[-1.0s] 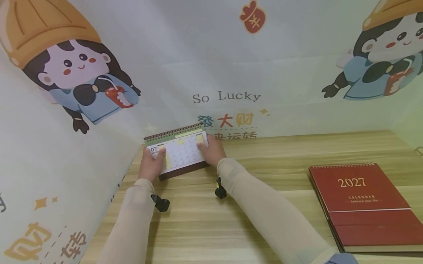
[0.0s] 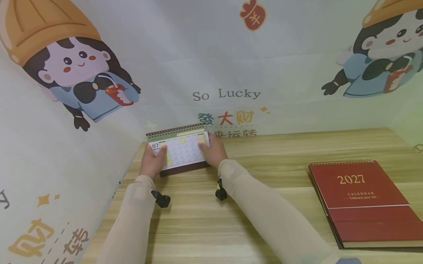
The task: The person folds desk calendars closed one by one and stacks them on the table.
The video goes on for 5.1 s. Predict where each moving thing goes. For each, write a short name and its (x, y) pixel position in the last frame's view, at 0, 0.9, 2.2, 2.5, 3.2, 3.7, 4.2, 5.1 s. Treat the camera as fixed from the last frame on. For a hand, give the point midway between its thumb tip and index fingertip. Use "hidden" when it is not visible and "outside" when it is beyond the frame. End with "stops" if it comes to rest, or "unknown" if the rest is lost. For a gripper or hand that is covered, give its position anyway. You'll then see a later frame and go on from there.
left hand: (160, 144) (162, 142) (164, 142) (164, 140) (163, 138) stops
right hand: (198, 140) (199, 144) (198, 147) (196, 148) (195, 150) (194, 152) (194, 153) (192, 156)

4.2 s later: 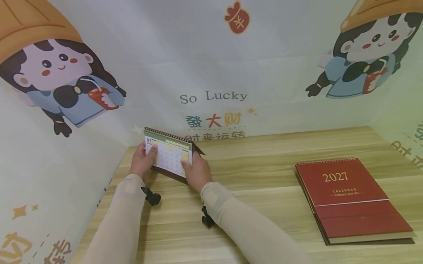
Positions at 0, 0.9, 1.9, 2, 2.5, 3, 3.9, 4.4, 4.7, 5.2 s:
right hand: (183, 156) (181, 159) (179, 164) (180, 164) (191, 156) (186, 156) (176, 143) (175, 141) (175, 142) (175, 145)

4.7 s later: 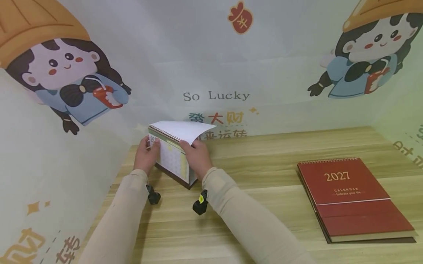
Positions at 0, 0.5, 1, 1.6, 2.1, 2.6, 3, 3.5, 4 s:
left hand: (153, 136) (153, 136) (152, 137) (152, 137) (121, 110) (107, 114) (137, 128) (159, 125) (159, 126)

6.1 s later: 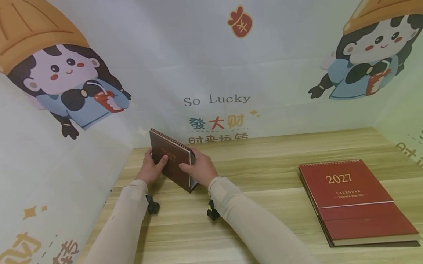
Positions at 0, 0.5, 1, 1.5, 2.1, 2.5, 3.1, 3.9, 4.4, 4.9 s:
brown 2027 desk calendar: (172, 160) (171, 159) (167, 151) (194, 157) (235, 183) (245, 193) (248, 198) stops
left hand: (158, 150) (156, 148) (149, 140) (167, 149) (203, 171) (212, 182) (216, 187) (216, 189) (213, 188) (229, 173)
right hand: (180, 154) (178, 153) (176, 146) (208, 133) (246, 156) (255, 168) (255, 176) (257, 178) (258, 176) (248, 166)

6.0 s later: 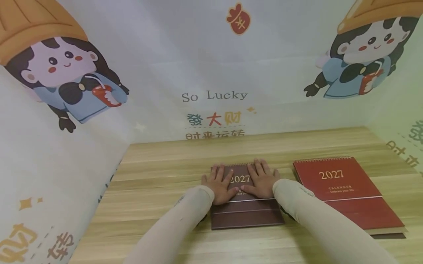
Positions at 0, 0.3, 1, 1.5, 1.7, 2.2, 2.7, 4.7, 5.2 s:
brown 2027 desk calendar: hidden hidden (245, 194) (244, 195) (244, 195) (244, 194) (244, 186) (344, 194) (343, 195)

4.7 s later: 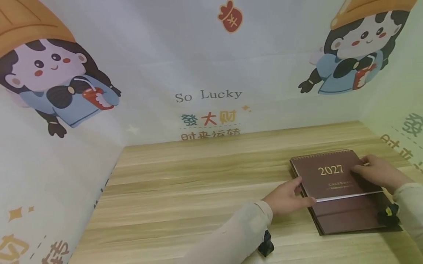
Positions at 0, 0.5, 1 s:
left hand: (296, 182) (300, 185) (263, 169)

